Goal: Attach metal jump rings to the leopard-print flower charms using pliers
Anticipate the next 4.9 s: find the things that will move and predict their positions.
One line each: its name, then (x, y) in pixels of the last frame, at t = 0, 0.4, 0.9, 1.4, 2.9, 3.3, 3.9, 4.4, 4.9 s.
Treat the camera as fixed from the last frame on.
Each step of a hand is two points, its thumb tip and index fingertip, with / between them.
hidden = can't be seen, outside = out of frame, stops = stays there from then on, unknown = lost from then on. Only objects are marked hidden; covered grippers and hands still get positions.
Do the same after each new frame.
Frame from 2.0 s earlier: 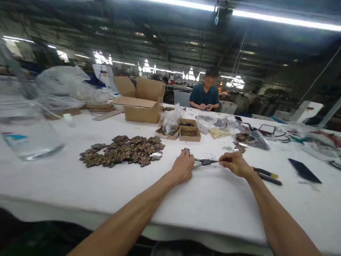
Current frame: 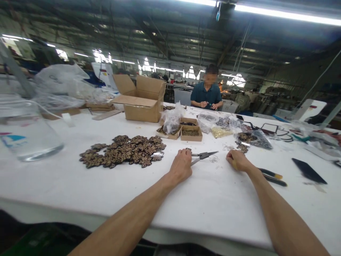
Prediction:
right hand: (227, 158)/(229, 160) (225, 151)/(224, 153) (225, 151)/(224, 153) (225, 153)/(222, 149) (223, 156)/(222, 154) (223, 158)/(222, 155) (224, 159)/(223, 156) stops

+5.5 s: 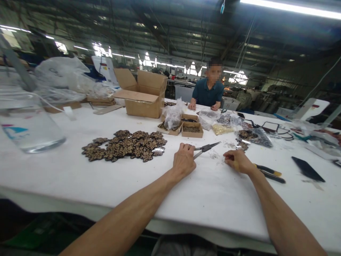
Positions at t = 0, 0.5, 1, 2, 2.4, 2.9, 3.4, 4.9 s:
right hand: (228, 162)/(224, 157) (229, 152)/(226, 145) unknown

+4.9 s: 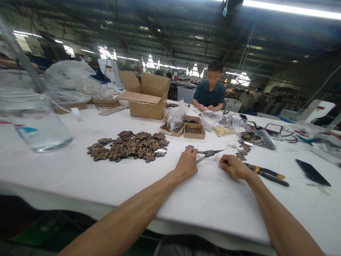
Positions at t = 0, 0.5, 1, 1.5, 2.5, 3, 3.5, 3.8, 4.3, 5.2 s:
right hand: (222, 164)/(222, 165) (229, 151)/(228, 153) (230, 150)/(227, 151) (225, 153)/(224, 151) stops

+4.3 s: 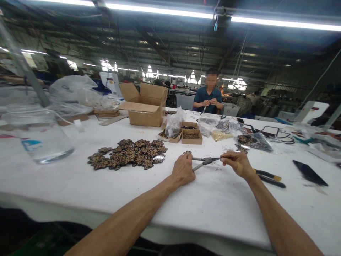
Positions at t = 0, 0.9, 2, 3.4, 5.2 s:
grey metal needle-nose pliers: (206, 161) (206, 160) (206, 161) (204, 161) (197, 156)
left hand: (190, 172)/(193, 158) (189, 172)/(193, 157) (190, 173)/(193, 159) (188, 169)/(191, 164) (183, 162)/(187, 162)
right hand: (222, 160)/(221, 158) (222, 159)/(220, 157) (222, 159)/(220, 158) (230, 155)/(229, 152) unknown

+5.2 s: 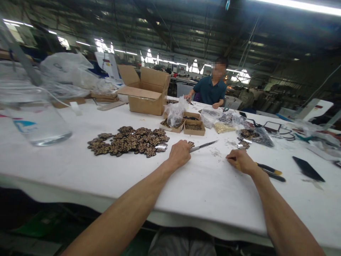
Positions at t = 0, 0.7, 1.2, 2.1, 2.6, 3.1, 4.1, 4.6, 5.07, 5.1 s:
grey metal needle-nose pliers: (200, 147) (200, 144) (199, 141) (202, 146) (201, 147) (198, 146) (208, 145) (207, 146) (209, 149) (209, 150)
left hand: (186, 152)/(189, 152) (186, 150)/(189, 149) (185, 148)/(189, 147) (187, 151)/(190, 151) (186, 154)/(188, 154) (188, 160)/(193, 159) (190, 160)/(199, 139) (190, 160)/(201, 139) (191, 161)/(203, 142) (191, 161)/(203, 142)

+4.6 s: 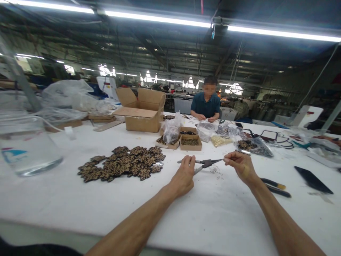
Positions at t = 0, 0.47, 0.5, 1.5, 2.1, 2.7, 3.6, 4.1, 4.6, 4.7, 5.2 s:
left hand: (189, 180)/(198, 157) (189, 181)/(200, 159) (190, 182)/(201, 160) (190, 181)/(201, 161) (188, 179)/(199, 162) (190, 180)/(201, 164) (189, 180)/(200, 164) (188, 178)/(197, 163) (190, 182)/(197, 167) (191, 182)/(197, 168) (192, 182)/(194, 169)
right hand: (226, 161)/(226, 158) (228, 167)/(225, 163) (228, 167)/(225, 163) (225, 165)/(223, 161) (225, 166)/(223, 164) (225, 164)/(224, 160) (226, 167)/(224, 162) (225, 168)/(224, 165) stops

